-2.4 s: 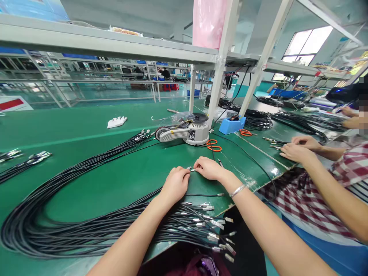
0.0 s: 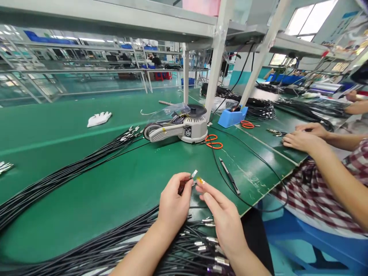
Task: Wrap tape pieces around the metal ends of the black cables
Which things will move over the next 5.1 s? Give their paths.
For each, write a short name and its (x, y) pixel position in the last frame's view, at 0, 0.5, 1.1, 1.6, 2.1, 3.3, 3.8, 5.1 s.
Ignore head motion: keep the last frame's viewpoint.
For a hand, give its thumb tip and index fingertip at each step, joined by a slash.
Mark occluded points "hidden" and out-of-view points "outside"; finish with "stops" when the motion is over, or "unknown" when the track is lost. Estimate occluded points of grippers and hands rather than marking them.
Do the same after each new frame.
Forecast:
yellow tape piece: (200, 181) (198, 182) (199, 182) (198, 180) (192, 179) (195, 180) stops
left hand: (191, 182)/(191, 179) (191, 186)/(196, 187) (191, 186)/(198, 181) (191, 186)/(197, 178) (191, 185)/(194, 182) (193, 186)/(194, 183) stops
right hand: (204, 196)/(199, 186) (200, 198)/(196, 185) (199, 198)/(196, 184) (200, 196)/(196, 183) (210, 185)/(203, 182) (199, 182)/(198, 186) (199, 183)/(196, 185) (201, 189)/(200, 194)

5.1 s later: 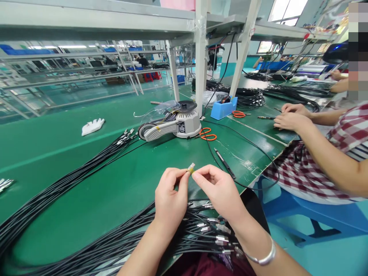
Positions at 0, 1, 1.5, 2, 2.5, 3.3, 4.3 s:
black cable with metal end: (191, 167) (192, 168) (192, 167) (189, 168) (189, 168) (189, 176) (201, 182)
yellow tape piece: (190, 170) (191, 172) (191, 171) (189, 170) (187, 171) (188, 178) hidden
left hand: (188, 174)/(190, 174) (187, 180)/(194, 175) (188, 178)/(192, 169) (187, 174)/(188, 178) (188, 172)/(188, 179) (190, 180)/(188, 193) (202, 186)/(206, 191)
right hand: (195, 175)/(195, 180) (194, 175)/(194, 178) (193, 173)/(193, 178) (192, 174)/(192, 178) (191, 174)/(190, 178) (190, 178)/(192, 179) (206, 183)/(205, 185)

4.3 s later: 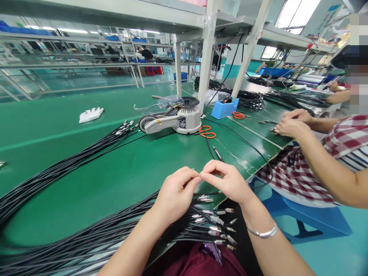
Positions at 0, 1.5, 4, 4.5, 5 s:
black cable with metal end: hidden (205, 183) hidden hidden (187, 171)
left hand: (199, 179)/(203, 184) (204, 184)/(204, 193) unknown
right hand: (203, 176)/(202, 178) (210, 182)/(209, 185) (207, 97)/(206, 102) (192, 95)/(193, 98) (204, 100)/(199, 104)

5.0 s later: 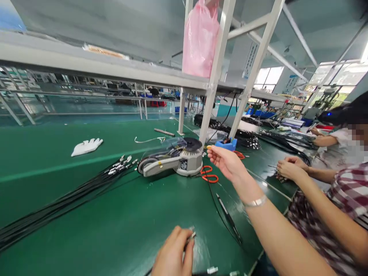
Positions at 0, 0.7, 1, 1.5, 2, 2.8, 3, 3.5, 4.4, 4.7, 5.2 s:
black cable with metal end: (192, 234) (193, 237) (190, 238) (191, 237) (191, 236) (192, 238) (192, 239) (189, 234) (189, 238) (189, 240) (202, 265)
yellow tape piece: (209, 147) (202, 246) (195, 250) (194, 247) (194, 248) (193, 246) (190, 244) (188, 241) (187, 242) (187, 244) (201, 267)
left hand: (193, 243)/(196, 240) (193, 245)/(195, 235) (188, 251)/(187, 252) (186, 254)/(191, 255) (188, 254)/(192, 248) (189, 257)/(192, 250) (190, 257)/(191, 252) (187, 250)/(188, 245) (187, 246)/(186, 256) (188, 249)/(187, 263) (199, 269)/outside
right hand: (212, 147)/(207, 149) outside/(205, 254) outside/(196, 256) outside/(194, 256) outside/(194, 254) (203, 242)/(199, 243) (191, 249)/(193, 254) (194, 249)/(194, 252) (192, 248)/(192, 252) (191, 249)/(191, 252) (196, 245)/(193, 234)

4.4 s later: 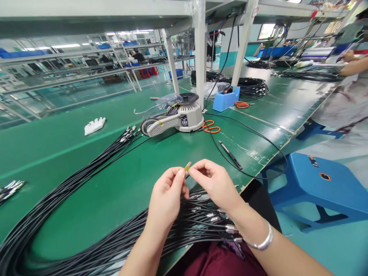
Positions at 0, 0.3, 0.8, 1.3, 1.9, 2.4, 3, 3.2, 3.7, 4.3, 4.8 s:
black cable with metal end: (187, 166) (187, 167) (199, 179) (201, 177) (201, 179) (202, 183) (202, 177) (204, 178) (201, 181) (206, 182) (207, 184)
yellow tape piece: (186, 169) (186, 169) (198, 180) (199, 177) (199, 181) (201, 184) (200, 178) (202, 179) (204, 180) (207, 181) hidden
left hand: (186, 170)/(187, 177) (186, 171)/(187, 179) (196, 180)/(194, 190) (193, 181)/(198, 187) (195, 182)/(198, 191) (197, 185)/(200, 195) (197, 181)/(200, 186) (199, 184)/(202, 186) (198, 185)/(201, 188) (204, 184)/(205, 190) (205, 186)/(208, 194)
right hand: (190, 171)/(191, 174) (190, 172)/(191, 174) (194, 169)/(191, 164) (201, 183)/(199, 176) (200, 185)/(201, 181) (203, 187)/(202, 186) (213, 171)/(208, 169) (209, 176)/(208, 180) (207, 177)/(210, 181) (210, 180)/(212, 183) (210, 183)/(211, 186)

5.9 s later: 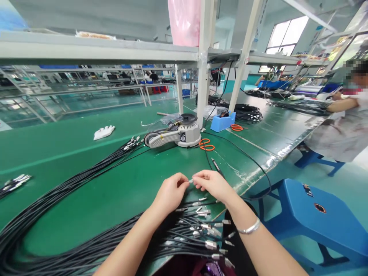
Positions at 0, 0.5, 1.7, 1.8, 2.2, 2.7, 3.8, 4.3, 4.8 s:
black cable with metal end: (190, 182) (179, 173) (180, 174) (183, 176) (184, 177) (184, 176) (183, 175) (180, 174) (177, 172)
yellow tape piece: hidden hidden hidden (183, 182) (183, 181) (183, 179) (182, 180) (181, 180) (176, 174)
left hand: (187, 184)/(188, 187) (178, 176)/(182, 176) (177, 182)/(181, 177) (179, 182)/(183, 178) (179, 186)/(182, 186) (178, 186)/(186, 183) (176, 186)/(185, 175) (173, 185)/(180, 176) (170, 184)/(176, 176)
right hand: (194, 180)/(194, 181) (184, 145)/(184, 149) (185, 183)/(185, 186) (184, 183)/(184, 186) (184, 182)/(185, 186) (182, 181)/(186, 185) (184, 178)/(184, 185) (183, 175)/(178, 182) (201, 138)/(192, 134)

